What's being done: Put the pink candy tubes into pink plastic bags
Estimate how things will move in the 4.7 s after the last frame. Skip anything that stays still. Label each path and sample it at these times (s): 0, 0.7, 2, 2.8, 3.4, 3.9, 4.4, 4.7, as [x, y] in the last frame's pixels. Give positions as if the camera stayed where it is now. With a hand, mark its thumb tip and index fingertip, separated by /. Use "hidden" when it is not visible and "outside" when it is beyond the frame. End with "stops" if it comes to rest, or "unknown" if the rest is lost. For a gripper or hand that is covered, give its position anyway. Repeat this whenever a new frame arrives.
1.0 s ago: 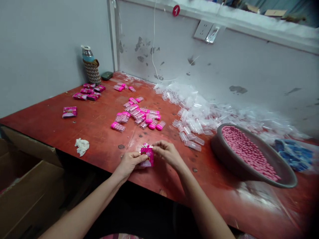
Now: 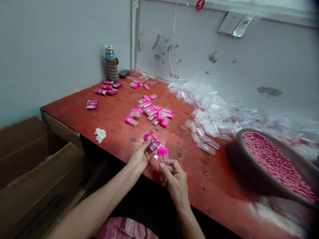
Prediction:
pink printed plastic bag: [152, 141] [157, 139] [161, 141] [154, 148] hidden hidden hidden hidden
pink printed plastic bag: hidden hidden hidden hidden [158, 148] [162, 147] [153, 151] [145, 149]
left hand: [150, 139]/[150, 140] [161, 146]/[160, 145] [167, 151]/[167, 154] [155, 155]/[157, 160] [157, 150]/[158, 143] [160, 150]/[161, 141] [153, 149]/[151, 155] [147, 143]/[143, 150]
right hand: [163, 164]/[164, 166] [161, 163]/[162, 165] [163, 164]/[165, 165] [161, 164]/[169, 155] [171, 158]/[171, 159] [166, 146]/[169, 141] [170, 125]/[165, 123] [167, 122]/[164, 120]

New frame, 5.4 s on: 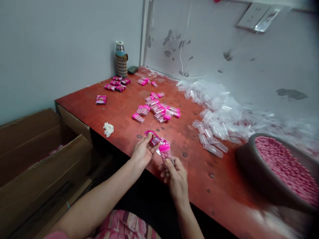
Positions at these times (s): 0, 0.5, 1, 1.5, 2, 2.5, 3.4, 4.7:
pink printed plastic bag: [153, 138] [159, 139] [168, 138] [171, 140] [169, 144] [165, 149] hidden hidden
clear candy tube with pink cap: [166, 153] [165, 153] [169, 155] [170, 155] [171, 158] [166, 160] hidden hidden
pink printed plastic bag: hidden hidden hidden hidden hidden hidden [161, 147] [150, 140]
left hand: [151, 135]/[150, 135] [160, 138]/[160, 142] [170, 147]/[171, 150] [173, 153]/[173, 156] [174, 155]/[172, 158] [168, 157]/[167, 163] [153, 146]/[153, 137] [151, 139]/[150, 142]
right hand: [168, 160]/[165, 164] [166, 160]/[162, 162] [167, 160]/[163, 163] [169, 161]/[165, 163] [168, 163]/[166, 167] [168, 167]/[162, 165] [171, 157]/[167, 161] [171, 116]/[165, 112]

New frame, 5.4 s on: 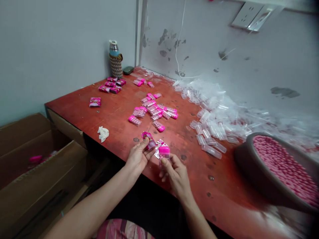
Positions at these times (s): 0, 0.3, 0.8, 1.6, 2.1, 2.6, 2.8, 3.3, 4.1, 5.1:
pink printed plastic bag: [149, 140] [157, 142] [163, 142] [166, 145] [157, 146] [154, 153] [108, 134] hidden hidden hidden
clear candy tube with pink cap: [164, 155] [167, 160] [168, 157] [166, 161] [162, 161] [158, 163] [117, 140] hidden hidden hidden
pink printed plastic bag: hidden hidden hidden hidden hidden hidden [162, 149] [162, 149] [161, 150] [142, 142]
clear candy tube with pink cap: [159, 126] [159, 126] [159, 126] [159, 126] [159, 126] [159, 126] [159, 126] [159, 126] [159, 126] [171, 131]
left hand: [148, 140]/[147, 140] [157, 143]/[157, 145] [168, 151]/[166, 153] [169, 157]/[169, 163] [163, 156]/[164, 158] [161, 165]/[163, 170] [111, 145]/[119, 143] [161, 152]/[162, 144] unknown
right hand: [165, 159]/[162, 158] [164, 162]/[163, 162] [164, 162]/[163, 165] [166, 163]/[162, 163] [165, 168]/[167, 165] [160, 164]/[163, 165] [160, 162]/[163, 162] [174, 159]/[171, 162] [165, 149]/[167, 143] [176, 134]/[173, 131]

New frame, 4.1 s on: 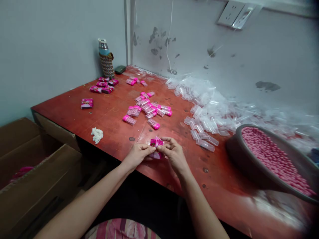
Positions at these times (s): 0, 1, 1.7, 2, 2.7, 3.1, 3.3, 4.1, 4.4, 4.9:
pink printed plastic bag: [156, 147] [137, 140] [148, 141] [152, 137] [159, 141] [157, 147] [149, 148] hidden hidden hidden
clear candy tube with pink cap: [154, 123] [166, 128] [157, 154] [158, 153] [160, 155] [159, 157] [153, 157] hidden hidden hidden
right hand: [160, 146]/[162, 140] [171, 131]/[168, 128] [159, 161]/[154, 158] [159, 160]/[154, 157] [162, 161]/[157, 159] [160, 158]/[159, 161] [155, 157]/[155, 160] [170, 153]/[168, 157] [167, 144]/[169, 141] [162, 129]/[161, 128]

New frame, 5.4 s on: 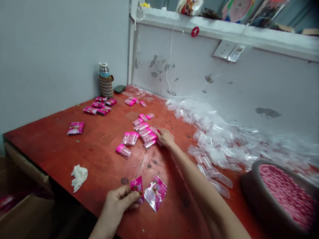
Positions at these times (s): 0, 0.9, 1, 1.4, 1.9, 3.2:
pink printed plastic bag: [137, 189] [128, 176] [126, 176] [134, 182] [155, 199] [183, 210]
clear candy tube with pink cap: hidden [151, 143] [153, 144] [158, 200] [162, 223] [180, 234]
left hand: [140, 192]/[141, 197] [129, 177]/[128, 180] [126, 176]/[125, 179] [133, 182]/[133, 183] [158, 204]/[158, 211] [178, 230]/outside

